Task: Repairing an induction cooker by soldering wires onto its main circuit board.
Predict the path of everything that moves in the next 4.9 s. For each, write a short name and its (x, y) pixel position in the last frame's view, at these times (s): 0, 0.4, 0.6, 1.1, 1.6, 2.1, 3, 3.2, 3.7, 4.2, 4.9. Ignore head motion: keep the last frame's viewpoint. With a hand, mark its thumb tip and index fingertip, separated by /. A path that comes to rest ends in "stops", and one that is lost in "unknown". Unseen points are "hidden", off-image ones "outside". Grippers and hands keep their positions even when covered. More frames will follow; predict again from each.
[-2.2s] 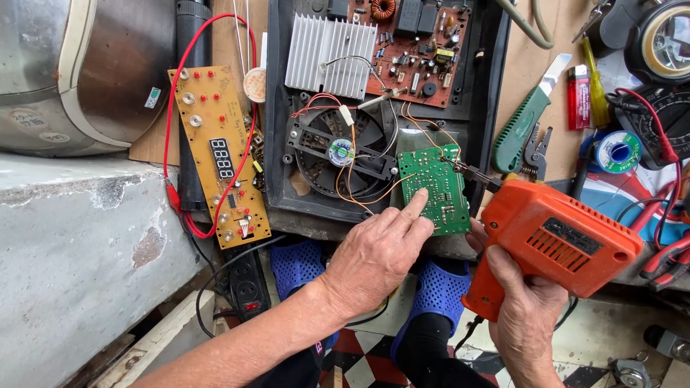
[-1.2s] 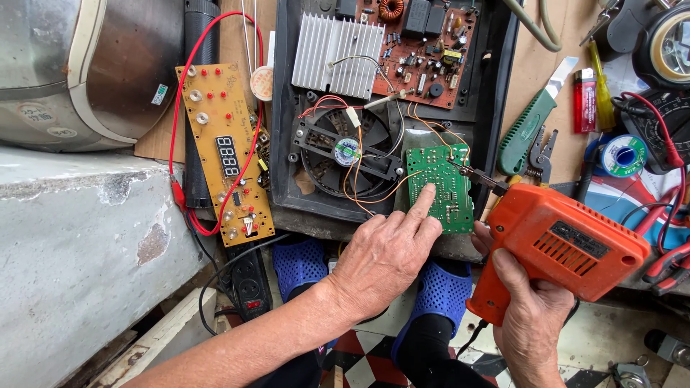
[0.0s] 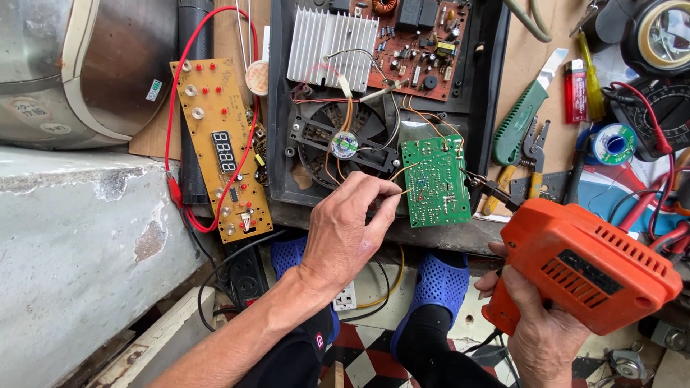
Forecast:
orange soldering gun: (577, 267) (583, 261) (584, 257) (575, 238) (582, 240) (591, 244) (594, 249) (591, 251) (563, 280) (562, 261) (553, 247)
orange wire with white connector: (344, 135) (350, 138) (345, 159) (341, 170) (341, 168) (341, 167) (341, 165) (340, 168) (343, 165) (343, 162) (344, 159)
left hand: (395, 196)/(398, 194) (406, 208)/(405, 204) (407, 209)/(409, 205) (407, 199)/(406, 199) (408, 198)/(409, 198) (408, 194)/(407, 195) (408, 194)/(405, 194) (405, 197)/(406, 199) (406, 206)/(407, 200) (402, 204)/(405, 209) (399, 204)/(399, 207)
right hand: (514, 264)/(533, 230) (520, 261)/(533, 235) (521, 257)/(539, 230) (515, 242)/(516, 216) (523, 244)/(521, 218) (533, 246)/(533, 221) (537, 251)/(534, 226) (532, 254)/(533, 226) (508, 268)/(529, 234) (500, 266)/(539, 217) (497, 269)/(524, 221)

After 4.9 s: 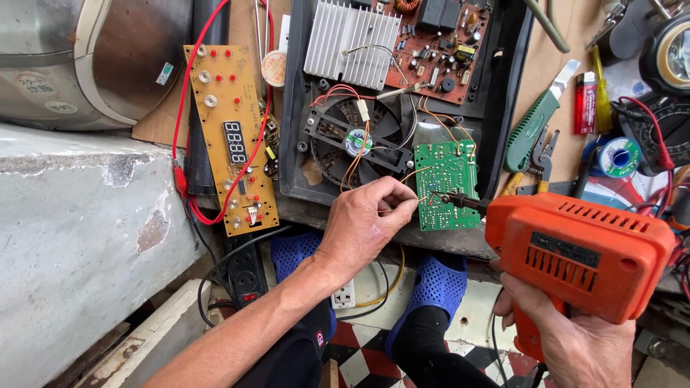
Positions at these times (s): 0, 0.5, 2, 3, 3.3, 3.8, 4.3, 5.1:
orange soldering gun: (566, 255) (573, 255) (600, 252) (592, 257) (593, 257) (594, 256) (594, 258) (604, 248)
right hand: (510, 274)/(537, 228) (517, 273)/(544, 230) (540, 260)/(572, 224) (532, 267)/(564, 228) (531, 268)/(560, 233) (532, 267)/(567, 231) (533, 268)/(553, 238) (542, 259)/(550, 237)

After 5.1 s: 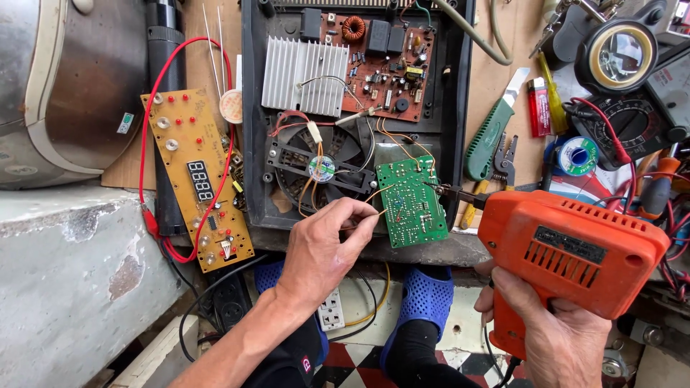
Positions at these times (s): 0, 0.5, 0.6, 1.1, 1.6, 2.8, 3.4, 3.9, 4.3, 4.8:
orange soldering gun: (561, 252) (562, 251) (562, 251) (562, 251) (549, 254) (522, 256) (523, 259) (524, 258) (520, 260) (514, 259)
orange wire with white connector: (313, 178) (321, 157) (322, 156) stops
left hand: (374, 221)/(374, 219) (380, 206)/(380, 204) (380, 206)/(381, 204) (381, 207)/(381, 205) (380, 206)/(380, 205) stops
right hand: (505, 268)/(513, 244) (506, 265)/(509, 246) (505, 267)/(507, 248) (503, 267)/(495, 258) (494, 269)/(481, 266) (468, 272)/(505, 214) (474, 273)/(499, 234) (475, 277)/(499, 239) (469, 278)/(502, 220) (468, 276)/(490, 235)

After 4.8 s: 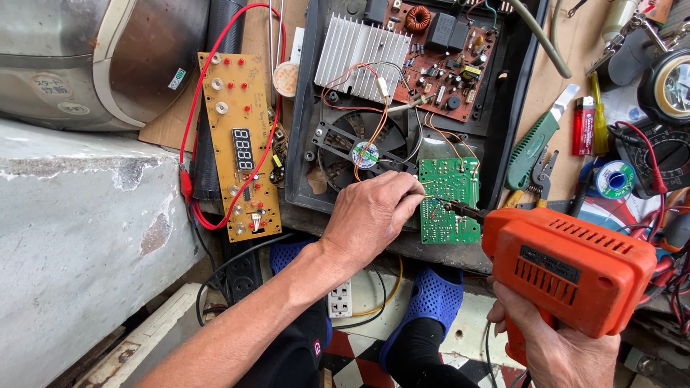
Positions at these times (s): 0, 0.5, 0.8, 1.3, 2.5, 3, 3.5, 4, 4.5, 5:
orange soldering gun: (554, 269) (553, 268) (551, 265) (549, 266) outside outside (571, 387) outside outside hidden
orange wire with white connector: (372, 138) (373, 138) (373, 137) (370, 138) (381, 141) (384, 128) (387, 138) (383, 155) (376, 139) (385, 148)
left hand: (419, 195)/(416, 197) (420, 196)/(417, 196) (419, 196)/(416, 196) (418, 197)/(416, 196) (430, 207)/(430, 197) (415, 210)/(418, 172) (392, 205)/(407, 186) (392, 226)/(393, 216) (415, 200)/(413, 192) (429, 221)/(429, 215)
right hand: (505, 280)/(529, 244) (497, 280)/(537, 233) (509, 280)/(526, 252) (507, 278)/(522, 253) outside unknown

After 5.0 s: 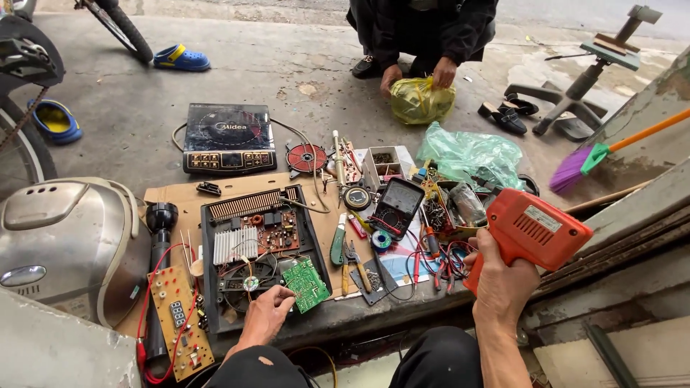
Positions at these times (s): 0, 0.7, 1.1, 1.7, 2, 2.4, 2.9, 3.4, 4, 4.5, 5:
orange soldering gun: (528, 232) (526, 239) (531, 245) (527, 252) (516, 249) (518, 247) (524, 244) (521, 246) (514, 249) (515, 249) (564, 249)
right hand: (484, 232)/(492, 228) (484, 243)/(490, 242) (488, 250)/(492, 252) (485, 256)/(486, 266) (482, 256)/(493, 251) (479, 255)/(488, 254) (482, 251)/(487, 253) (484, 255)/(488, 251) (485, 258)/(488, 254) (486, 260)/(489, 257) (517, 250)/(540, 241)

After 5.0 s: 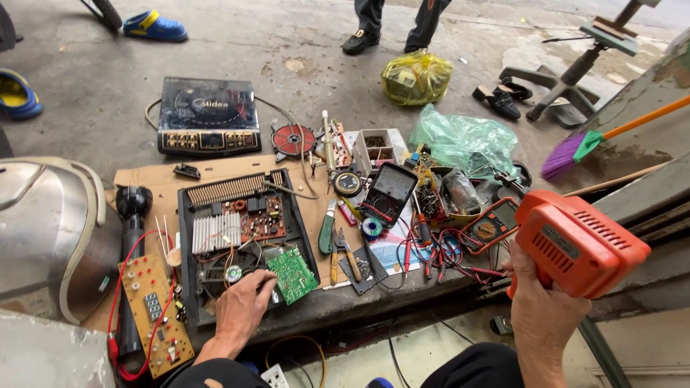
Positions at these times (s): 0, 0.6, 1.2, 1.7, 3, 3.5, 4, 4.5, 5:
orange soldering gun: (568, 244) (367, 290) (346, 286) (345, 286) (352, 285) (354, 288) stops
right hand: (518, 243)/(542, 234) (343, 309)/(353, 296) (325, 303)/(336, 287) (322, 298)/(339, 278) (328, 298)/(345, 277) (330, 301)/(344, 281) (332, 303)/(346, 283) stops

